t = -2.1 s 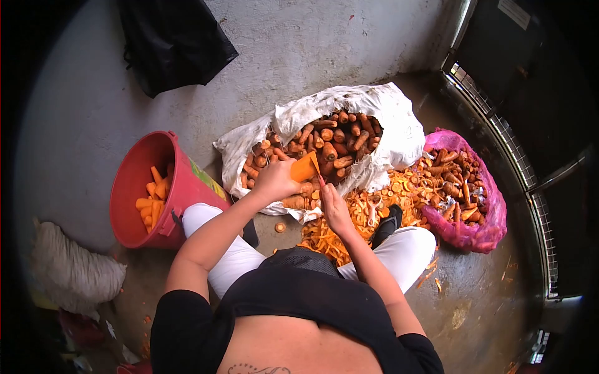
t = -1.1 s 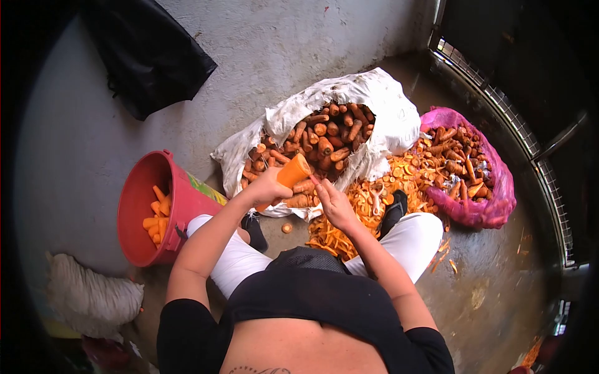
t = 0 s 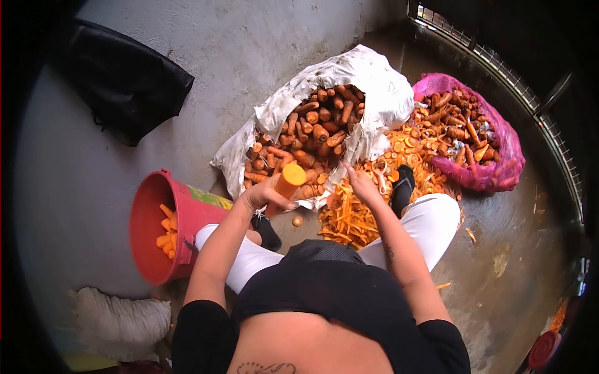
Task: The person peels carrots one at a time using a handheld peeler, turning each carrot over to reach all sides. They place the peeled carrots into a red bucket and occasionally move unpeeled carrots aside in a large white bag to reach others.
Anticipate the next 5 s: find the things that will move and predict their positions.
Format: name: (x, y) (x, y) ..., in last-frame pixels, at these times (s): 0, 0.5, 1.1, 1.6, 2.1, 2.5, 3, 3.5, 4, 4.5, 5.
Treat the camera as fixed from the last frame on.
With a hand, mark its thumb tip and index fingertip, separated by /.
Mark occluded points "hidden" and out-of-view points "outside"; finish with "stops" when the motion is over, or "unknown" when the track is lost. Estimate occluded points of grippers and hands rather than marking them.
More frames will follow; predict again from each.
large peeled carrot: (286, 184) (288, 171) (290, 171) (287, 166) (295, 176) (170, 177) (170, 217) hidden hidden hidden hidden
red-handled knife: (344, 165) (323, 161) (305, 173) (337, 162) (346, 163) (358, 142) (324, 181) (316, 200) (308, 184) (293, 128) (303, 122)
left hand: (290, 209)/(290, 197) (298, 180)/(292, 160) (292, 177)/(285, 162) (301, 175)/(289, 160) (276, 158)/(290, 158) (184, 163)/(164, 177) (144, 203)/(132, 199) (249, 176)/(246, 172) (249, 168)/(246, 167) (258, 168)/(256, 163) (257, 161)/(253, 158)
right hand: (347, 168)/(348, 172) (330, 169)/(332, 175) (314, 183)/(315, 185) (339, 162)/(336, 177) (354, 149)/(340, 164) (355, 149)/(356, 154) (324, 181)/(338, 185) (319, 204)/(327, 202) (308, 189)/(313, 187) (286, 131)/(296, 131) (297, 125)/(299, 130)

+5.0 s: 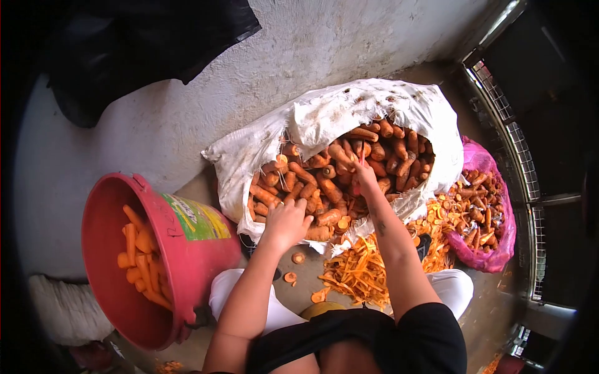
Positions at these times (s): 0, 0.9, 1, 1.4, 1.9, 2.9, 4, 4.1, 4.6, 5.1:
red-handled knife: (361, 161) (433, 275) (443, 243) (414, 244) (401, 245) (366, 310) (341, 363) (342, 360) (347, 368) (358, 356)
thick tapered carrot: (342, 157) (380, 233) (365, 217) (364, 205) (360, 208) (351, 292) (331, 284) (332, 288) (333, 289) (337, 297)
left hand: (309, 218)/(300, 208) (371, 256)/(366, 233) (365, 237)/(359, 215) (356, 219)/(352, 198) (350, 223)/(347, 204) (345, 308)/(340, 287) (320, 273)/(338, 273) (323, 276)/(341, 276) (325, 281)/(343, 278) (332, 286)/(348, 285)
right hand: (353, 161)/(353, 168) (400, 233)/(395, 217) (415, 217)/(403, 206) (397, 215)/(392, 229) (390, 219)/(385, 226) (362, 289)/(364, 289) (351, 315)/(359, 310) (353, 312)/(359, 307) (357, 315)/(356, 303) (364, 299)/(358, 301)

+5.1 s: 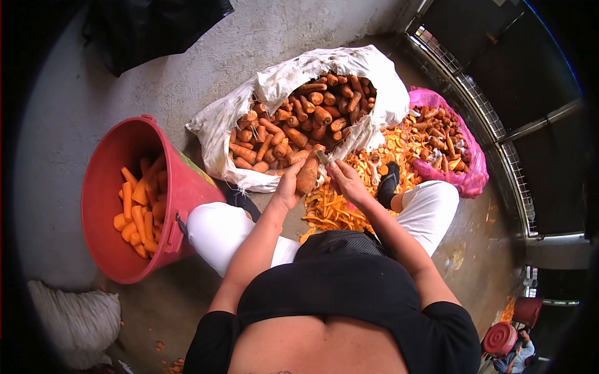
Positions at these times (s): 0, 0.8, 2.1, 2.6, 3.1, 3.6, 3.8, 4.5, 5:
red-handled knife: (326, 160) (317, 170) (334, 159) (349, 174) (341, 175) stops
thick tapered carrot: (309, 172) (311, 169) (300, 165) (311, 152) (311, 143) (312, 140) (313, 140) (311, 167) (312, 171)
handheld Y-shaped peeler: (374, 170) (374, 170) (374, 170) (374, 170) (374, 170) (373, 163) (375, 160) (344, 158) (321, 176)
left hand: (301, 159)/(315, 159) (300, 160)/(312, 162) (290, 153)/(302, 157) (306, 141)/(317, 146) (304, 137)/(313, 142) (304, 133)/(318, 139) (306, 131)/(319, 137) (306, 154)/(321, 160) (304, 161)/(318, 163)
right hand: (330, 165)/(329, 175) (311, 178)/(331, 188) (334, 158)/(342, 175) (350, 170)/(355, 176) (347, 165)/(356, 154) (372, 166)/(379, 159) (372, 161)/(379, 156) (351, 142)/(350, 164) (328, 155)/(340, 169)

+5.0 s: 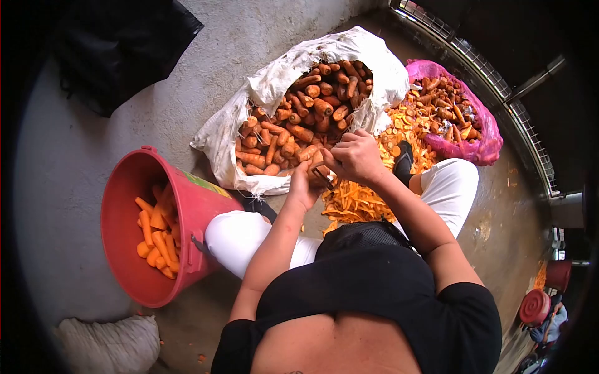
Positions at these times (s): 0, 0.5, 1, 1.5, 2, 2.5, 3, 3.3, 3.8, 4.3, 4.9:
thick tapered carrot: (317, 168) (318, 170) (321, 175) (322, 176) (328, 178) (321, 170) (317, 175) (319, 176) (320, 170) (315, 173) (323, 180)
handheld Y-shaped peeler: (325, 174) (321, 175) (323, 181) (323, 178) (351, 124) (329, 176) (320, 178) (327, 167) (372, 135) (319, 178) (336, 156)
left hand: (308, 160)/(322, 159) (311, 160)/(322, 167) (315, 163)/(328, 165) (312, 163)/(328, 167) (319, 165)/(333, 167) (311, 163)/(324, 164) (308, 163)/(321, 165) (310, 166)/(324, 166) (308, 158)/(328, 160) (307, 164)/(320, 163) (314, 166)/(328, 172)
right hand: (327, 152)/(343, 163) (321, 152)/(340, 162) (325, 157)/(340, 166) (326, 150)/(338, 159) (357, 114)/(368, 128) (331, 151)/(343, 160) (318, 154)/(335, 162) (324, 146)/(332, 156) (374, 122)/(380, 135) (320, 153)/(335, 163) (335, 134)/(347, 146)

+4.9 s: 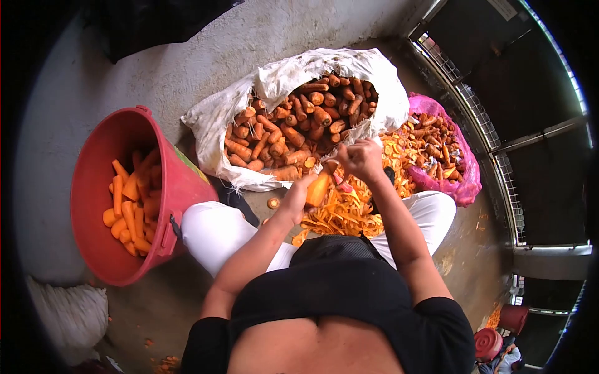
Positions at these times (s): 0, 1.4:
handheld Y-shaped peeler: (334, 168) (318, 188)
right hand: (341, 147)/(349, 161) (327, 163)/(340, 176)

